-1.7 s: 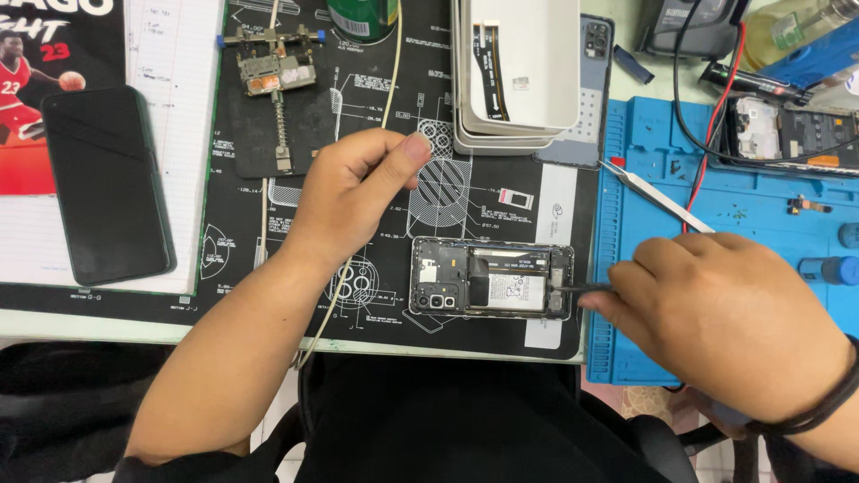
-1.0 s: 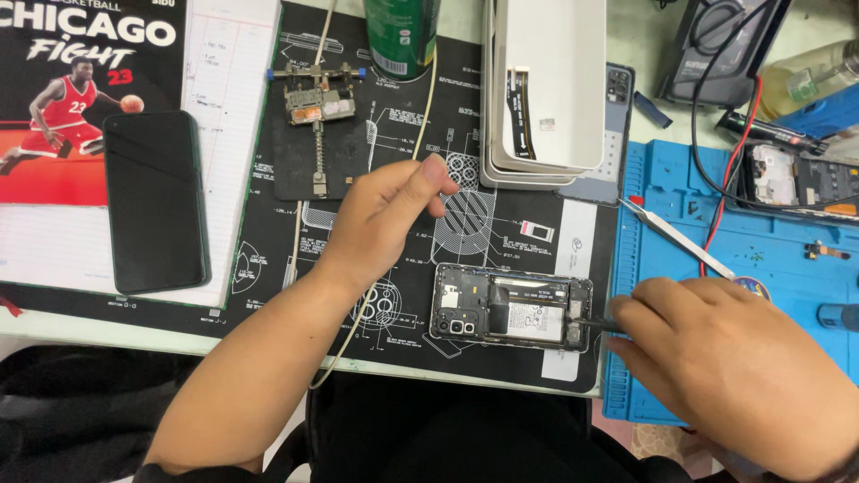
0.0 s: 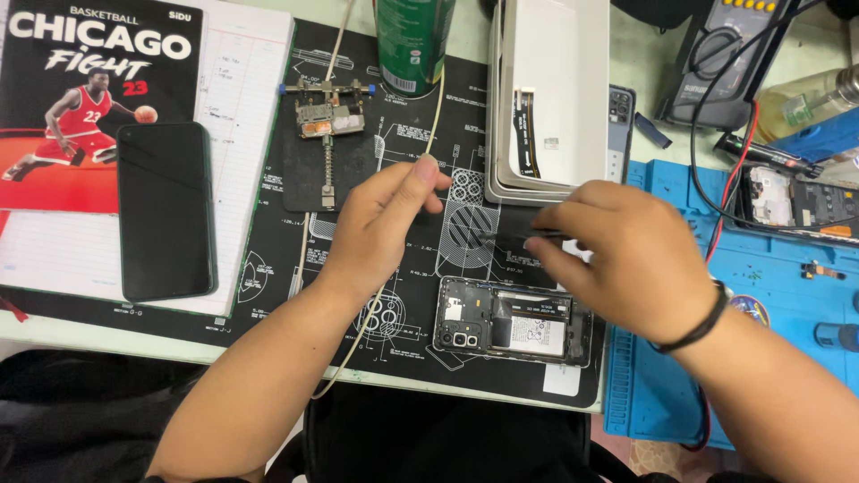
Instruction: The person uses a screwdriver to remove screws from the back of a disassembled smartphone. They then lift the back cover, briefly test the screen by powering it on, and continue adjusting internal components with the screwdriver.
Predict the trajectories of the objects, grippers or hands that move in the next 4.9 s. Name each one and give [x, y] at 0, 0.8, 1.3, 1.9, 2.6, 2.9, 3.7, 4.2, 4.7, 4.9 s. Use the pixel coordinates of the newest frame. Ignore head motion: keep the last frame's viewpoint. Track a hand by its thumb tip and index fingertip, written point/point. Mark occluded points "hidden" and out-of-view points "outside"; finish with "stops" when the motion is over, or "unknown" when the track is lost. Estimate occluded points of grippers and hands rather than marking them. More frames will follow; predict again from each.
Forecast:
dark precision screwdriver: [548, 235] [568, 231] [565, 236] [570, 237] [577, 237] [571, 240] [672, 328] [623, 370] [602, 360] [603, 361]
left hand: [424, 169]/[447, 189] [478, 254]/[482, 228] [475, 246]/[474, 237] [475, 251]/[475, 244] [477, 248]/[474, 241] [478, 248]/[474, 242] [488, 273]/[484, 219] [489, 311]/[493, 254] stops
right hand: [534, 245]/[543, 232] [584, 244]/[586, 224] [578, 248]/[579, 229] [574, 251]/[577, 235] [581, 253]/[588, 233] [584, 246]/[591, 238] [698, 352]/[703, 315] [650, 408]/[654, 386] [642, 395]/[627, 358] [637, 391]/[618, 347]

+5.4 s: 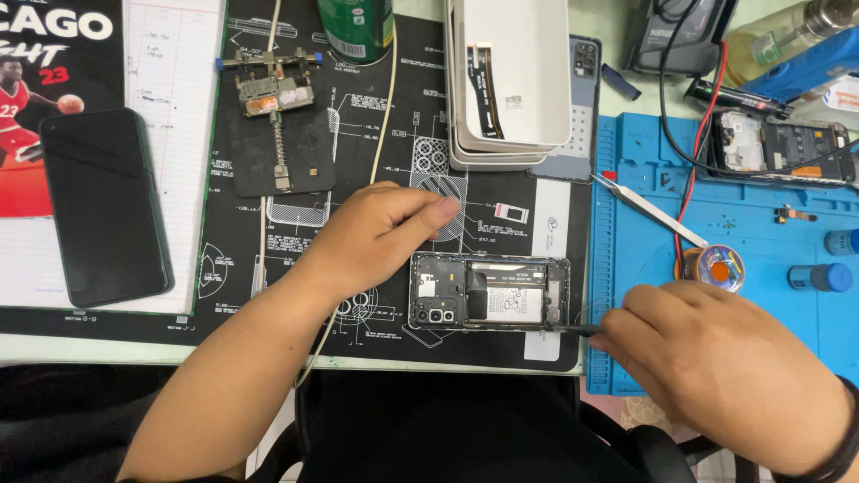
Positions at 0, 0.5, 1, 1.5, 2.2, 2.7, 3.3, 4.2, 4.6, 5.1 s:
dark precision screwdriver: [585, 330] [588, 329] [577, 331] [585, 330] [500, 231] [559, 223] [561, 228] [540, 247] [548, 245] [567, 297]
left hand: [451, 209]/[447, 222] [440, 190]/[441, 206] [439, 192]/[442, 205] [439, 192]/[442, 206] [429, 187]/[429, 168] [456, 261]/[457, 226] [453, 253]/[452, 233] [455, 243]/[456, 234] [462, 257]/[462, 243] [442, 281]/[465, 226]
right hand: [611, 363]/[617, 331] [614, 369]/[615, 331] [601, 367]/[623, 342] [616, 366]/[629, 344] [504, 246]/[508, 221] [575, 244]/[577, 214] [575, 245]/[579, 222] [559, 256]/[583, 247] [568, 250]/[573, 239] [597, 322]/[597, 294]

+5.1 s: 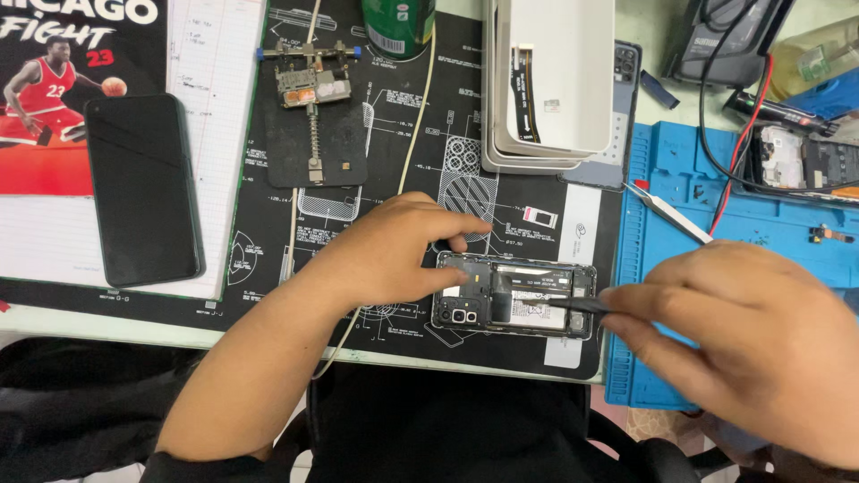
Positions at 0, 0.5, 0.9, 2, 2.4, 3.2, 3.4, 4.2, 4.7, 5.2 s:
dark precision screwdriver: [588, 306] [506, 302] [541, 310] [639, 337] [639, 336] [626, 337] [628, 336] [648, 327] [652, 302] [634, 315]
left hand: [461, 283]/[486, 231] [446, 284]/[483, 234] [443, 281]/[481, 231] [450, 288]/[484, 236] [449, 287]/[486, 236] [449, 287]/[480, 240] [449, 288]/[480, 241] [447, 290]/[479, 244] stops
right hand: [617, 332]/[619, 304] [530, 325]/[536, 308] [573, 335]/[573, 312] [657, 356]/[672, 340] [652, 352]/[678, 342] [649, 360]/[648, 326] [651, 362]/[651, 327] [664, 350]/[685, 331] [661, 317]/[681, 296] [655, 339]/[655, 313]

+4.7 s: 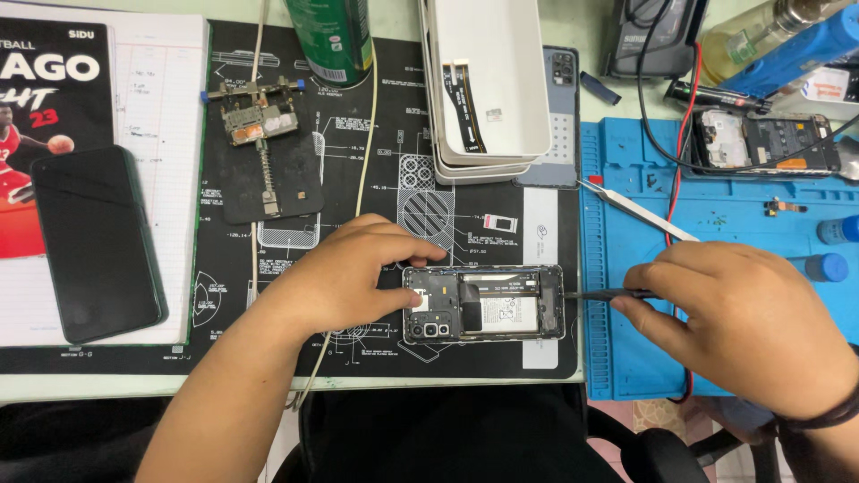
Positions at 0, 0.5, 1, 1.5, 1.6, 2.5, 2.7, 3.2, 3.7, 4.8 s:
dark precision screwdriver: [611, 294] [595, 308] [590, 338] [588, 337] [587, 338] [576, 339] [585, 340] [609, 313] [594, 311] [592, 270]
right hand: [620, 308]/[636, 285] [617, 330]/[615, 304] [618, 355]/[619, 333] [610, 358]/[612, 334] [611, 359]/[613, 336] [625, 376]/[604, 347] [607, 374]/[612, 345] [629, 334]/[639, 316] [619, 338]/[622, 316] [614, 287]/[621, 265]

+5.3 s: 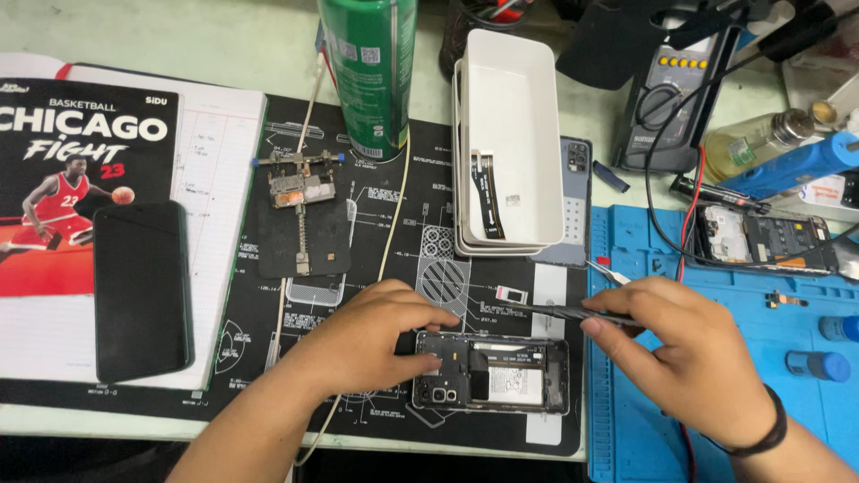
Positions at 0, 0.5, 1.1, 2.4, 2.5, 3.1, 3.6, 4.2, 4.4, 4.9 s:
dark precision screwdriver: [570, 313] [614, 227] [572, 175] [580, 323] [572, 324] [479, 333] [488, 325] [634, 348] [611, 330] [611, 330]
smartphone with back cover removed: [491, 373] [491, 373] [491, 373] [491, 373] [491, 373] [491, 373] [491, 373] [491, 373] [491, 373] [502, 399]
left hand: [437, 371]/[454, 324] [444, 368]/[448, 336] [443, 355]/[458, 345] [449, 353]/[459, 307] [449, 346]/[454, 300] [425, 293]/[429, 282] [397, 257]/[411, 269] [436, 300]/[434, 284] [436, 294]/[434, 279] [433, 292]/[429, 279]
right hand: [595, 329]/[600, 307] [638, 254]/[638, 230] [597, 210]/[600, 183] [605, 345]/[603, 323] [600, 345]/[597, 323] [502, 339]/[487, 327] [523, 330]/[512, 315] [656, 372]/[666, 357] [527, 430]/[541, 343] [501, 447]/[498, 354]

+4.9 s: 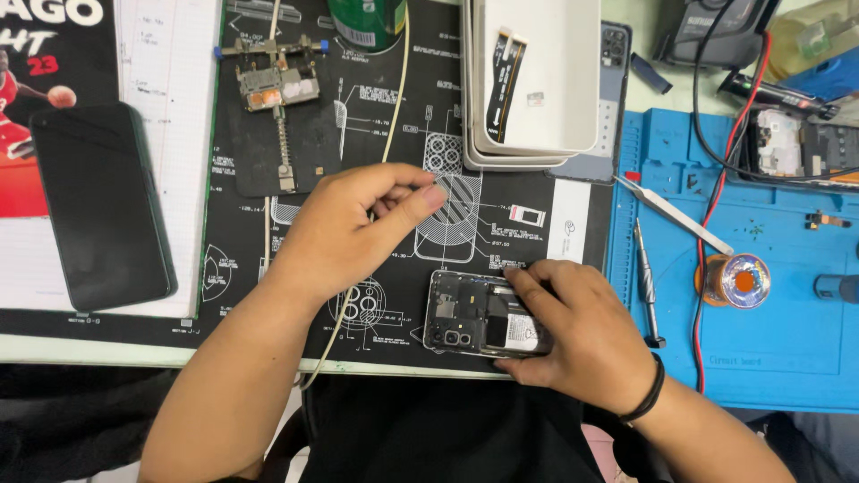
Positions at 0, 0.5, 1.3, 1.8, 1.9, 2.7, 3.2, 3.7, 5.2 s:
smartphone with back cover removed: [507, 317] [653, 281] [719, 251] [728, 252] [732, 257] [701, 276] [660, 279] [650, 275] [612, 276]
left hand: [436, 199]/[431, 184] [443, 209]/[436, 189] [447, 213]/[438, 189] [445, 205]/[437, 191] [443, 206]/[436, 190] [443, 216]/[437, 191] [620, 358]/[597, 188] [676, 327]/[655, 166] [683, 320]/[665, 176]
right hand: [506, 365]/[508, 271] [693, 355]/[634, 245] [793, 270]/[669, 235] [800, 280]/[672, 235] [809, 289]/[666, 248] [815, 290]/[668, 237] [786, 295]/[625, 233] [775, 294]/[633, 226] [757, 292]/[619, 220]

